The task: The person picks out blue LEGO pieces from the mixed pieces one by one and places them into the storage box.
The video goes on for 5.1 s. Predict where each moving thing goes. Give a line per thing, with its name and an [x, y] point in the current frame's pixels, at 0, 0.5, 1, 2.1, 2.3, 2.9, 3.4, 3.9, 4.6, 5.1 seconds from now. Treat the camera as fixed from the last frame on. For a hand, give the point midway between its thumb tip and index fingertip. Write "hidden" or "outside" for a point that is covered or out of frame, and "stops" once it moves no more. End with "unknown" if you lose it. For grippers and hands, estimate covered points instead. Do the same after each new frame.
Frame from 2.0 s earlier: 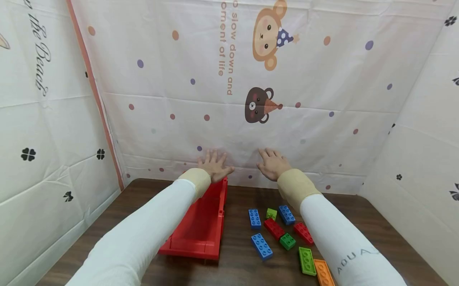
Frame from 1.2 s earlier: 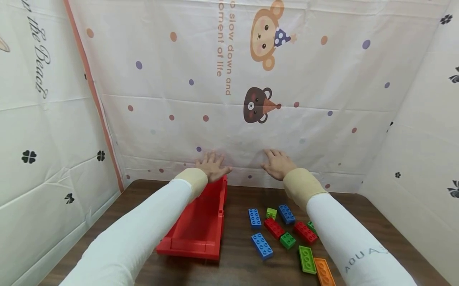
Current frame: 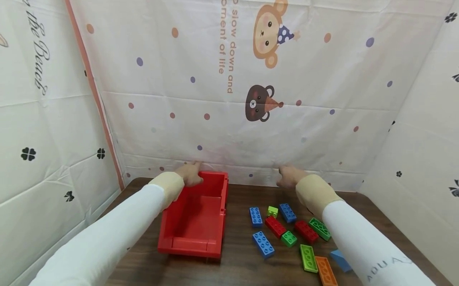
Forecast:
blue 2x4 LEGO brick: [288, 212] [288, 212] [288, 212] [288, 212] [288, 212] [289, 212] [287, 212] [288, 213] [290, 208] [285, 199]
left hand: [202, 171] [197, 172] [192, 169] [184, 182] stops
right hand: [282, 179] [282, 193] [286, 200] [285, 211] [285, 211] [288, 210] [287, 211] [290, 210] [291, 205] [286, 197]

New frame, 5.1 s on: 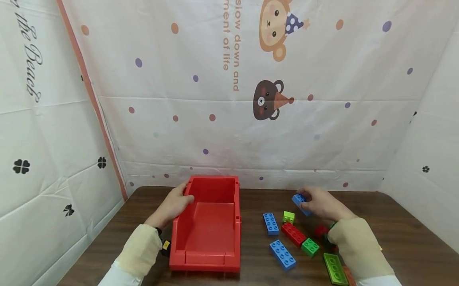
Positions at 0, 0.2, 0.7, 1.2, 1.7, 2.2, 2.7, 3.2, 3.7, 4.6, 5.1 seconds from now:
blue 2x4 LEGO brick: [301, 203] [298, 202] [290, 195] [280, 192] [269, 191] [256, 191] [244, 193] [232, 200] [224, 210] [211, 229] [208, 236]
right hand: [302, 201] [299, 199] [289, 195] [278, 193] [265, 191] [251, 191] [239, 195] [227, 203] [219, 213] [206, 236] [204, 246]

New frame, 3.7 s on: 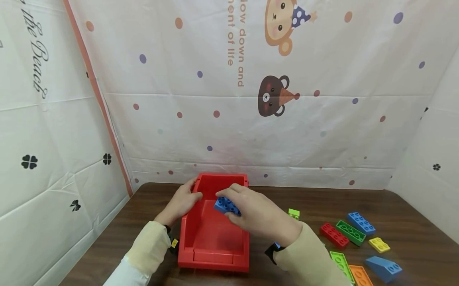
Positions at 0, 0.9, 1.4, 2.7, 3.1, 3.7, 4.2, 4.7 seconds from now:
blue 2x4 LEGO brick: [228, 207] [215, 226] [212, 233] [216, 241] stops
right hand: [223, 210] [211, 233] [208, 243] [216, 250] stops

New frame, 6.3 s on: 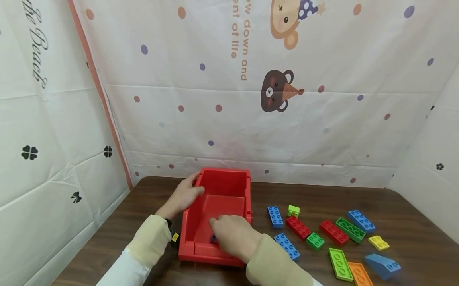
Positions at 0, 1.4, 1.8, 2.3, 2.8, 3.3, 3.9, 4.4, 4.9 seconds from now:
right hand: [215, 242] [230, 214] [244, 208] [254, 199] [262, 197] [265, 197] [267, 199] [268, 200] [268, 203]

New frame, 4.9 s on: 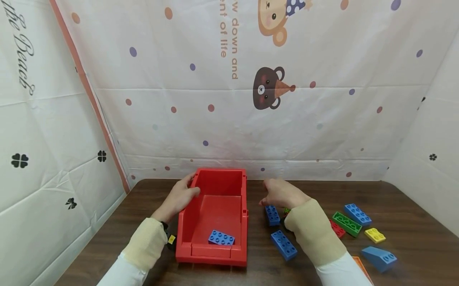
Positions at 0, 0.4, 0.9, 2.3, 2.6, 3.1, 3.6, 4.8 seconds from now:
blue 2x4 LEGO brick: [273, 215] [273, 215] [273, 215] [273, 218] [273, 218] [273, 218] [273, 214] [261, 193]
right hand: [263, 201] [264, 204] [265, 206] [265, 214] [267, 214] [268, 214] [266, 206] [258, 192]

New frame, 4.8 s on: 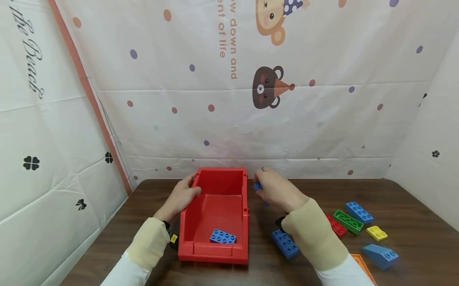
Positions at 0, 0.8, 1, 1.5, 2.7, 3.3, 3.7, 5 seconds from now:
blue 2x4 LEGO brick: [261, 191] [254, 184] [248, 182] [238, 179] [214, 199] [209, 205] [210, 210] hidden
right hand: [258, 191] [249, 187] [245, 185] [234, 184] [211, 205] [205, 212] [208, 215] [215, 225]

